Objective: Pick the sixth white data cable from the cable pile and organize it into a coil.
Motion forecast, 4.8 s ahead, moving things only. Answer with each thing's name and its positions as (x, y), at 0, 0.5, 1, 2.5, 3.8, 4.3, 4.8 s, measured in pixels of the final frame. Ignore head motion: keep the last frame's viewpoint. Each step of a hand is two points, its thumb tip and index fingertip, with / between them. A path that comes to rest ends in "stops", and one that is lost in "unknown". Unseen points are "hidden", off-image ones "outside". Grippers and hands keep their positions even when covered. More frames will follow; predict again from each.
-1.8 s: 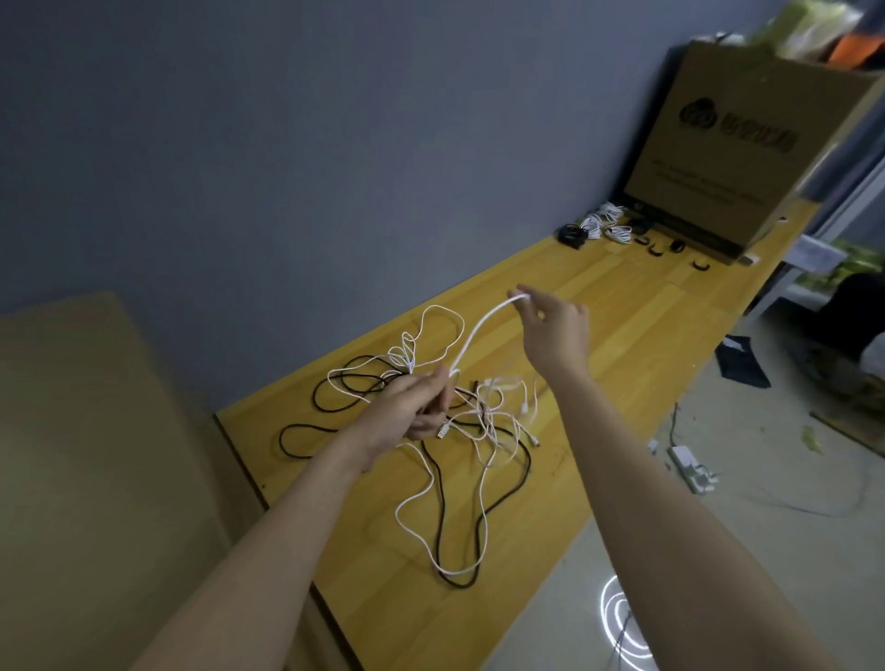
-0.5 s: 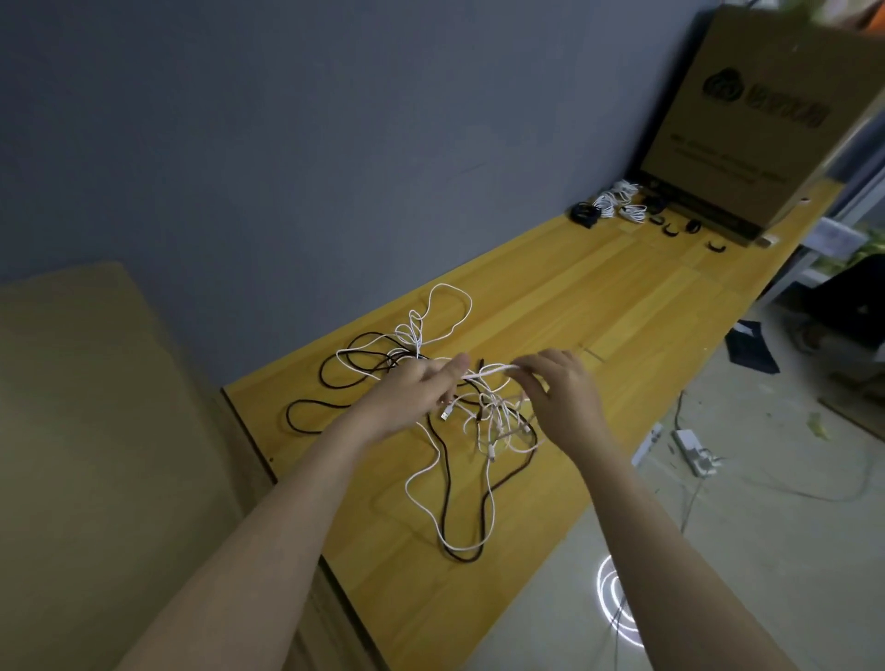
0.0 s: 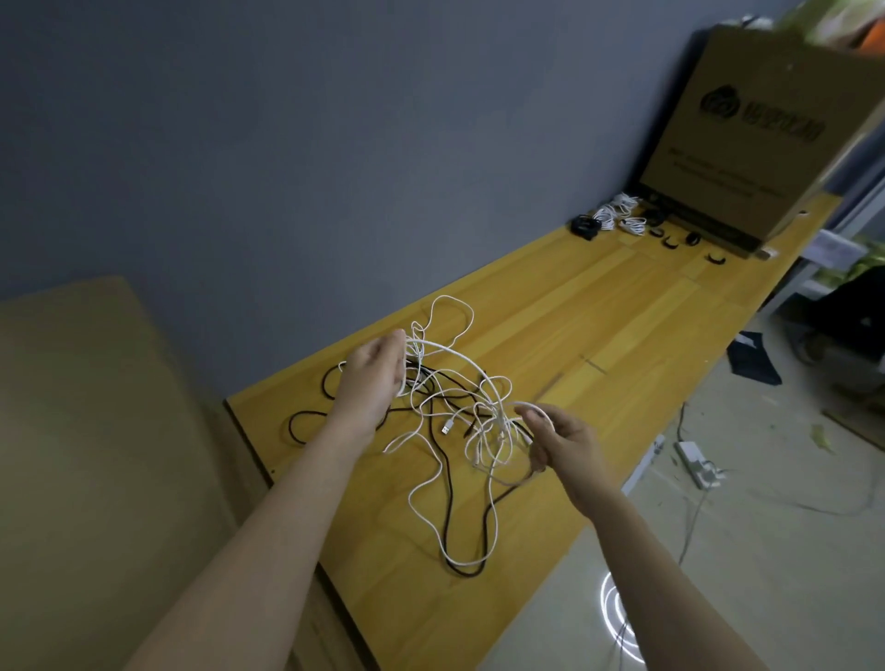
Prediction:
white data cable: (442, 351) (421, 326) (453, 342) (426, 361) (416, 358) (462, 399) (449, 367)
left hand: (399, 333)/(393, 366) (367, 318)/(371, 353) (417, 330)/(414, 368) (439, 363)/(426, 377) (417, 336)/(421, 352) (469, 387)/(464, 406) (443, 341)/(428, 374)
right hand: (526, 413)/(512, 414) (596, 436)/(578, 451) (508, 409)/(534, 366) (480, 386)/(474, 381) (443, 458)/(436, 443) (501, 395)/(489, 391) (497, 398)/(498, 409)

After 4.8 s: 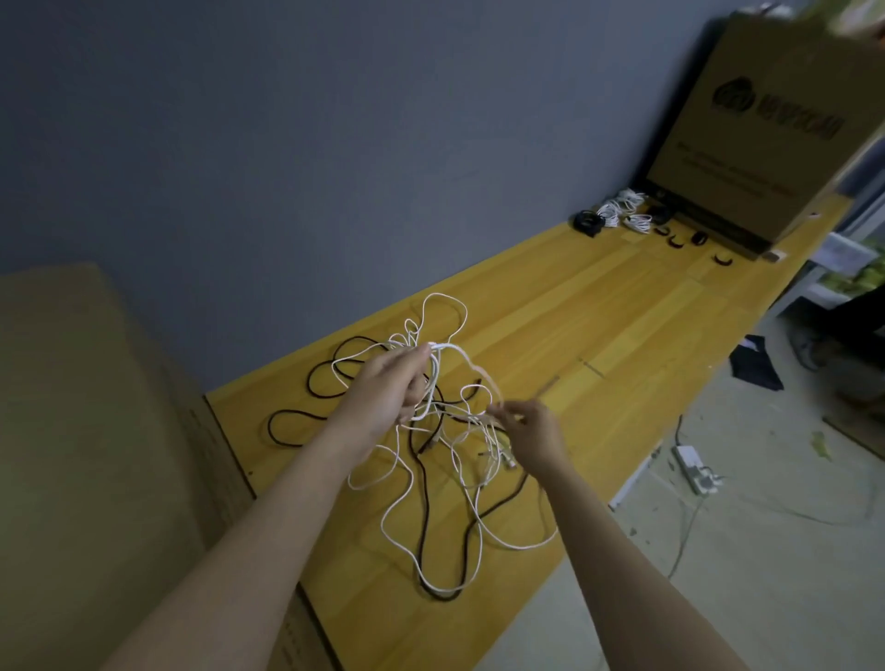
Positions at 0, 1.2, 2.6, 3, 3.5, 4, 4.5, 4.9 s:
white data cable: (434, 371) (388, 361) (417, 343) (407, 359) (405, 374) (438, 408) (442, 398) (438, 393)
left hand: (426, 345)/(408, 381) (392, 336)/(393, 362) (408, 328)/(413, 375) (393, 326)/(401, 360) (433, 382)/(424, 406) (437, 344)/(413, 419) (438, 345)/(416, 397) (431, 336)/(419, 389)
right hand: (487, 404)/(488, 415) (424, 461)/(418, 443) (508, 289)/(497, 293) (455, 437)/(447, 449) (455, 412)/(455, 403) (439, 368)/(417, 405) (429, 403)/(420, 393) (459, 378)/(443, 362)

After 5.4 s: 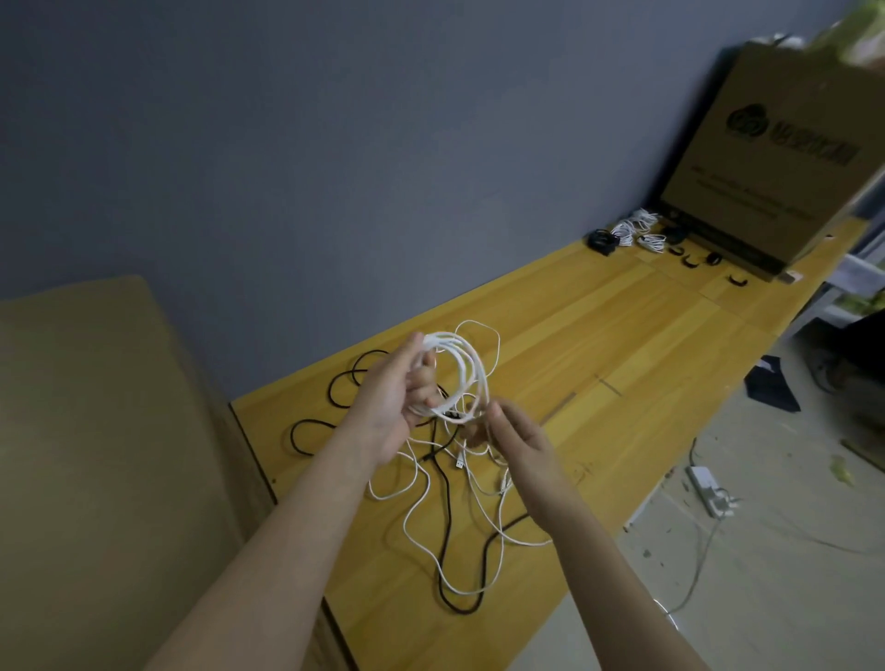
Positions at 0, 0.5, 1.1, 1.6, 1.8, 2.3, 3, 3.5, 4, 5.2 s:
white data cable: (452, 376) (435, 374) (481, 421) (448, 369) (446, 366) (425, 367) (421, 375) (468, 399) (423, 363) (428, 362)
left hand: (420, 334)/(433, 363) (446, 356)/(447, 371) (490, 373)/(483, 429) (430, 339)/(434, 379) (429, 335)/(439, 378) (397, 325)/(420, 359) (452, 382)/(442, 388) (463, 359)/(455, 402) (456, 367)/(444, 373) (445, 351)/(430, 388)
right hand: (487, 406)/(465, 414) (449, 480)/(442, 451) (477, 404)/(513, 400) (546, 335)/(534, 346) (566, 276)/(551, 277) (472, 424)/(460, 437) (506, 436)/(502, 436) (500, 387)/(488, 385) (449, 475)/(439, 450) (553, 274)/(550, 274)

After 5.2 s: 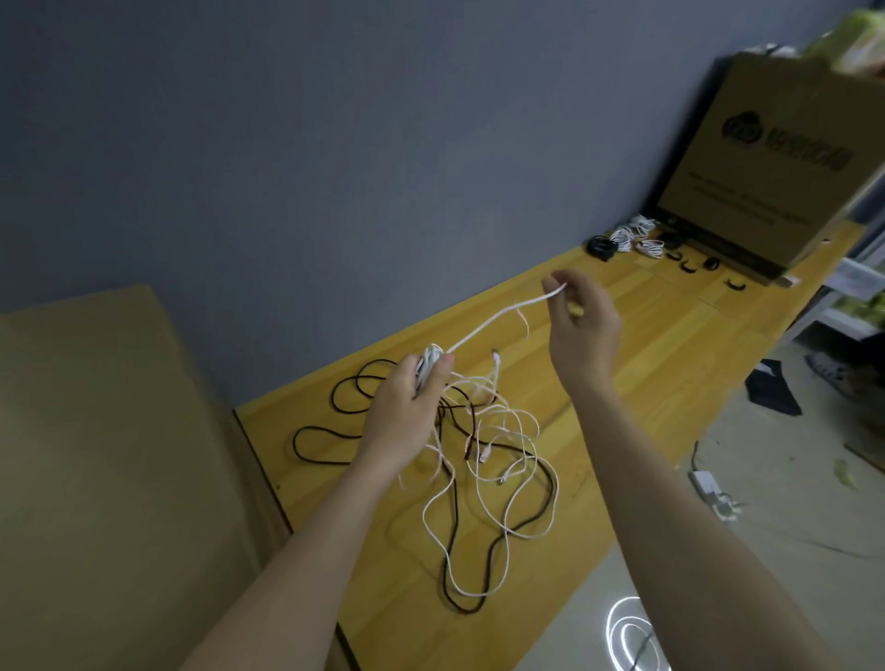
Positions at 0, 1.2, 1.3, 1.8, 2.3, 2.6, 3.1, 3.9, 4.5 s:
white data cable: (431, 367) (422, 369) (409, 366) (432, 394) (465, 389) (438, 372) (441, 373) (402, 360) (470, 415)
left hand: (448, 355)/(433, 392) (395, 329)/(407, 370) (382, 327)/(398, 365) (464, 395)/(452, 405) (460, 363)/(462, 396) (424, 337)/(434, 377) (439, 344)/(445, 384) (401, 340)/(416, 367) (476, 372)/(464, 423)
right hand: (552, 280)/(549, 280) (501, 411)/(492, 414) (491, 454)/(476, 451) (490, 430)/(492, 436) (488, 423)/(496, 434) (540, 318)/(529, 333) (593, 272)/(581, 268) (462, 483)/(462, 480) (507, 401)/(509, 408)

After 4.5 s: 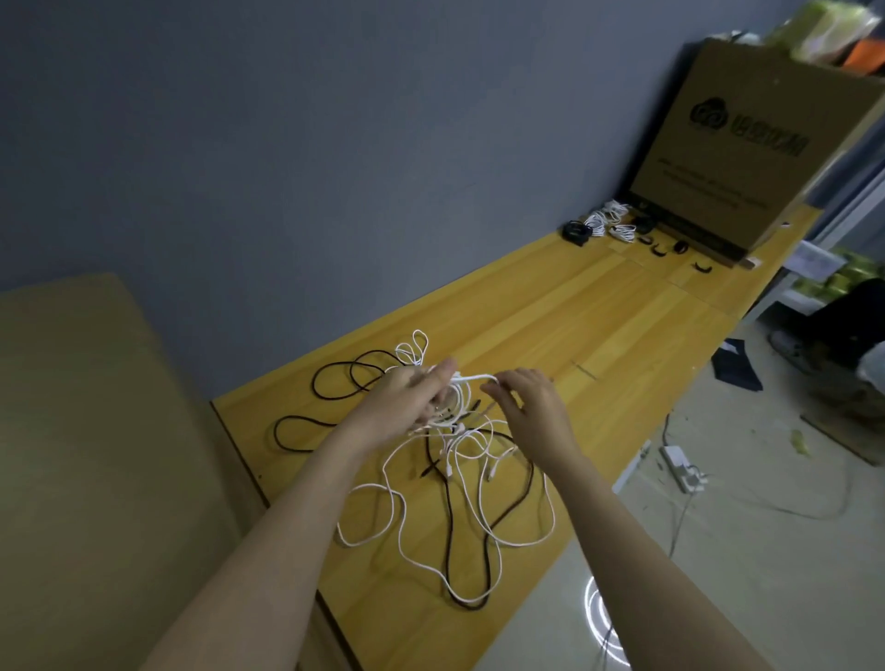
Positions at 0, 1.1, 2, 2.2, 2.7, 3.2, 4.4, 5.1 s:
white data cable: (451, 397) (412, 353) (411, 358) (407, 357) (412, 355) (419, 364) (424, 389) (433, 396)
left hand: (456, 355)/(445, 405) (402, 321)/(398, 372) (399, 322)/(406, 368) (393, 322)/(403, 368) (369, 311)/(405, 350) (441, 347)/(433, 385) (444, 390)/(411, 403) (464, 393)/(433, 413)
right hand: (487, 383)/(488, 390) (543, 278)/(526, 288) (525, 280)/(513, 280) (541, 288)/(533, 284) (498, 352)/(497, 367) (465, 368)/(457, 366) (473, 424)/(467, 410) (457, 348)/(465, 313)

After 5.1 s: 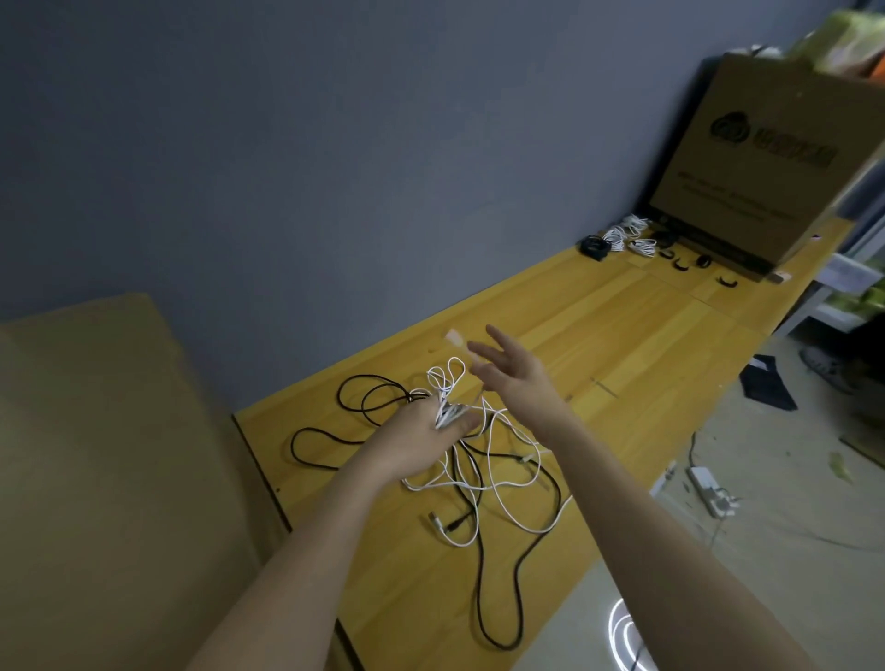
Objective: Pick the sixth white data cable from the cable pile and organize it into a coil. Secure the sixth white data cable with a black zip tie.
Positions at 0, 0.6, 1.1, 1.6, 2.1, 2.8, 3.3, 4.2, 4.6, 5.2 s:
white data cable: (448, 412) (461, 393) (454, 396) (454, 395) (479, 387) (673, 364) (767, 343) (756, 274) (729, 260) (716, 252)
left hand: (479, 410)/(448, 430) (450, 335)/(459, 399) (443, 339)/(451, 400) (422, 334)/(430, 396) (448, 325)/(459, 383) (676, 348)/(653, 368) (765, 320)/(734, 336) (719, 271)/(712, 278) (689, 258)/(688, 263) (682, 252)/(681, 255)
right hand: (473, 364)/(481, 330) (487, 365)/(463, 365) (477, 368)/(447, 378) (467, 370)/(446, 377) (490, 360)/(475, 356) (673, 369)/(674, 349) (778, 336)/(770, 325) (771, 276)/(758, 267) (740, 255)/(726, 250) (722, 248)/(708, 241)

